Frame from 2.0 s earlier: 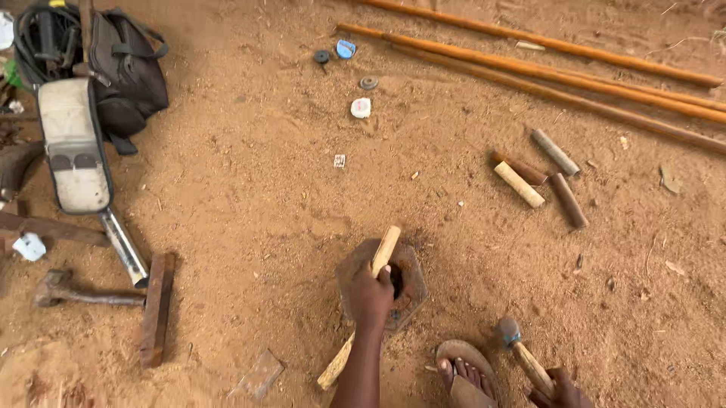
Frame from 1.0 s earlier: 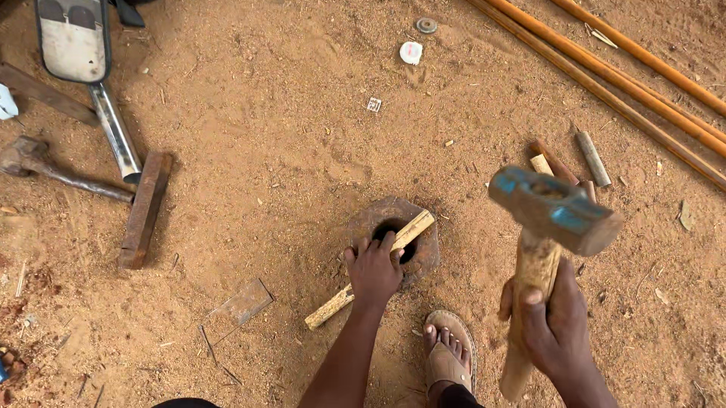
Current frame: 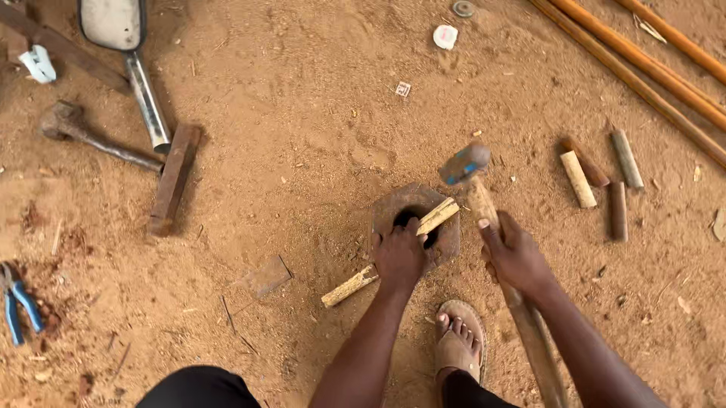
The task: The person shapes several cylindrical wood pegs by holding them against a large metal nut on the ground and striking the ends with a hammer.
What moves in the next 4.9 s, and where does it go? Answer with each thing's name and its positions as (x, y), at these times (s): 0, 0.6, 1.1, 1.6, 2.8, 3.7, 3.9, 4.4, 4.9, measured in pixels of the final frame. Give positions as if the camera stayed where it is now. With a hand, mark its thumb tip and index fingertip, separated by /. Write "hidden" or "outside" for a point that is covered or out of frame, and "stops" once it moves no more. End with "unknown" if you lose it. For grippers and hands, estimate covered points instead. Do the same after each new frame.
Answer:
sledgehammer with blue-marked head: (488, 221) (498, 220) (481, 235) (620, 201) (511, 258) (531, 204) (468, 235) (533, 198) (562, 175)
pale split wood peg: (434, 218) (434, 222) (444, 224) (432, 220) (433, 220) (435, 220) (442, 232) (432, 216) (431, 214)
left hand: (430, 244)/(423, 232) (419, 248)/(415, 235) (423, 235)/(423, 229) (422, 247)/(412, 231) (430, 239)/(417, 232) (427, 233)/(418, 229) (435, 241)/(428, 242) (422, 229)/(415, 227) (423, 231)/(414, 229)
right hand: (485, 233)/(491, 229) (501, 228)/(495, 225) (480, 237)/(491, 235) (597, 228)/(584, 208) (512, 269)/(505, 267) (520, 222)/(520, 223) (463, 236)/(471, 242) (515, 214)/(517, 210) (545, 200)/(537, 199)

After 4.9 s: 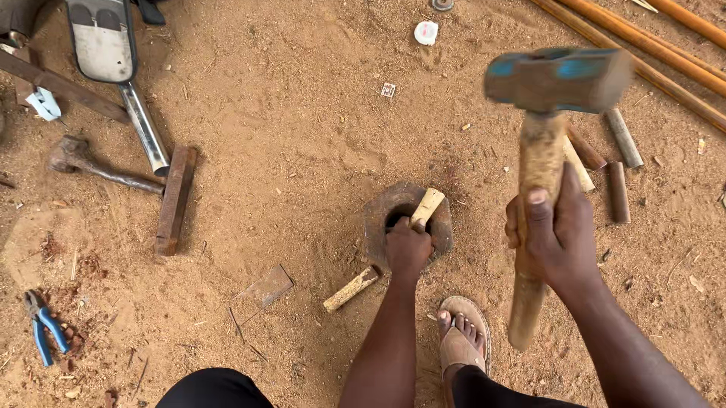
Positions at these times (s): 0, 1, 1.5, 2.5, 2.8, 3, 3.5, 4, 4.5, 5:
sledgehammer with blue-marked head: (542, 164) (462, 225) (471, 235) (461, 201) (483, 236) (525, 280) (531, 303) (530, 310) stops
pale split wood peg: (425, 211) (425, 210) (423, 211) (420, 207) (422, 209) (427, 206) (423, 204) (432, 194) (446, 184) (438, 176)
left hand: (419, 228)/(410, 227) (419, 224)/(413, 225) (421, 223)/(415, 228) (415, 221)/(410, 226) (416, 225)/(410, 228) (419, 220)/(409, 208) (411, 227)/(401, 215) (416, 222)/(412, 195) (447, 190)/(445, 168) (442, 192)/(433, 174)
right hand: (526, 192)/(521, 190) (461, 229)/(464, 242) (469, 236)/(465, 241) (457, 214)/(475, 201) (487, 249)/(483, 248) (525, 301)/(531, 311) (527, 320)/(539, 334) (526, 321)/(540, 331) (526, 322)/(532, 331) (523, 322)/(532, 330)

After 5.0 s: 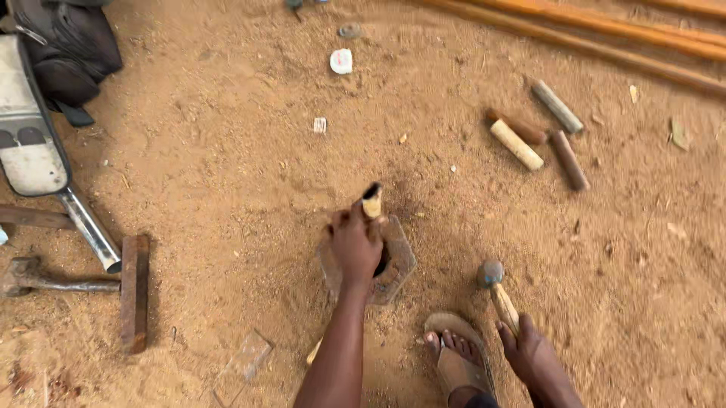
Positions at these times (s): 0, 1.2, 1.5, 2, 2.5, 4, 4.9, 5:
sledgehammer with blue-marked head: (505, 307) (506, 300) (511, 310) (508, 306) (505, 303) (417, 241) (413, 237) (422, 234)
pale split wood peg: (372, 203) (365, 195) (374, 215) (371, 193) (375, 220) (384, 245) (385, 241) (386, 238)
left hand: (380, 217)/(367, 202) (367, 219)/(353, 206) (376, 220)/(351, 207) (378, 223)/(368, 214) (378, 241)/(369, 241) (371, 268)/(366, 246) (391, 270)/(372, 263) (384, 269)/(365, 250)
right hand: (501, 323)/(515, 328) (503, 322)/(518, 324) (507, 324)/(515, 330) (504, 323)/(512, 328) (503, 322)/(513, 326) (415, 256)/(424, 246) (417, 260)/(424, 252) (421, 255)/(437, 255)

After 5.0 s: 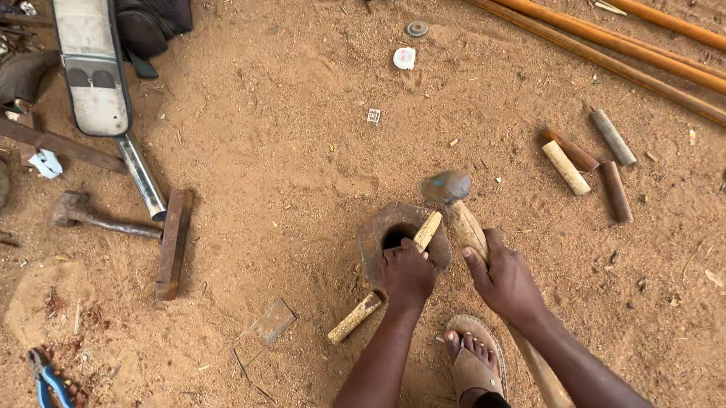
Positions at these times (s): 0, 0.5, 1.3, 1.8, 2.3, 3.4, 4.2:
sledgehammer with blue-marked head: (471, 232) (503, 244) (495, 211) (462, 240) (466, 214) (520, 310) (519, 310)
pale split wood peg: (427, 232) (421, 229) (419, 225) (418, 225) (422, 223) (417, 194) (428, 212)
left hand: (420, 262)/(403, 241) (417, 247)/(406, 244) (420, 252)/(407, 253) (412, 249)/(409, 250) (415, 244)/(407, 246) (424, 220)/(425, 214) (428, 217)/(421, 217)
right hand: (468, 252)/(481, 256) (505, 260)/(503, 269) (491, 229)/(490, 232) (465, 252)/(467, 252) (465, 229)/(479, 214) (519, 329)/(534, 336) (525, 328)/(530, 337)

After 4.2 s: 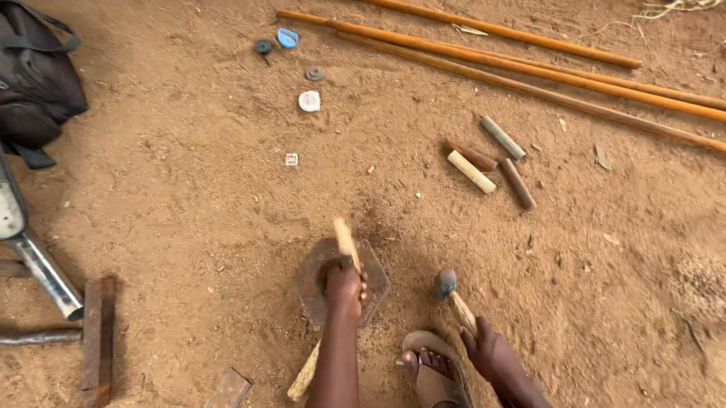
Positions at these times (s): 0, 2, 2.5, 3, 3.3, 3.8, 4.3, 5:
sledgehammer with blue-marked head: (463, 312) (458, 333) (458, 333) (458, 333) (458, 333) (457, 334) (466, 307) (477, 339)
pale split wood peg: (346, 244) (641, 196) outside outside hidden hidden hidden hidden
pale speckled wood peg: (305, 373) (628, 182) outside outside hidden hidden hidden hidden
brown and tan wood peg: (517, 184) (517, 184) (528, 185) (504, 198) (363, 294) (354, 262) (365, 272) (361, 273)
right hand: (466, 330)/(474, 337) (636, 188)/(612, 192) (535, 203)/(556, 189) (493, 205)/(498, 208) (401, 339)/(392, 326) (460, 358)/(475, 345) (464, 336)/(454, 341) (471, 360)/(481, 380)

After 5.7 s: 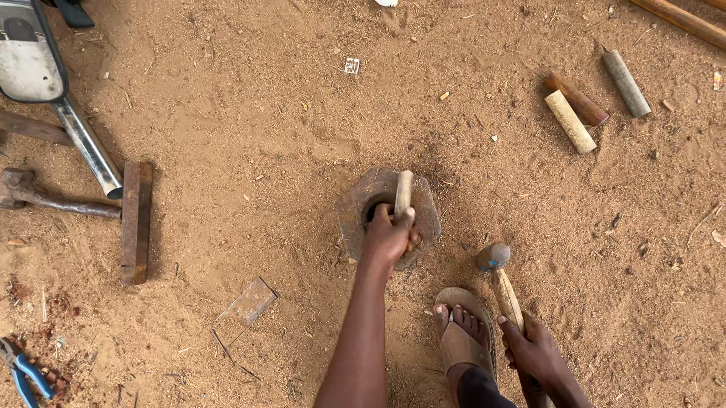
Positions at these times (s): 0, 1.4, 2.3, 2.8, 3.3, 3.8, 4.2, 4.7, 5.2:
sledgehammer with blue-marked head: (506, 297) (677, 240) (647, 204) (681, 230) (488, 192) (476, 202) (685, 166) (490, 183) (630, 130)
brown and tan wood peg: (403, 198) (414, 196) (418, 195) (417, 200) (417, 196) (418, 192) (405, 193) (407, 185) (411, 187)
left hand: (406, 207)/(407, 213) (402, 215)/(400, 220) (408, 214)/(400, 217) (406, 221)/(400, 219) (399, 216)/(396, 214) (400, 217)/(392, 216) (395, 217)/(388, 216) (407, 212)/(397, 210) (406, 209)/(393, 209)
right hand: (502, 318)/(508, 337) (588, 200)/(582, 169) (477, 217)/(494, 190) (530, 216)/(533, 188) (489, 230)/(498, 202) (469, 234)/(476, 238) (604, 229)/(599, 193) (483, 211)/(487, 224) (602, 209)/(593, 158)

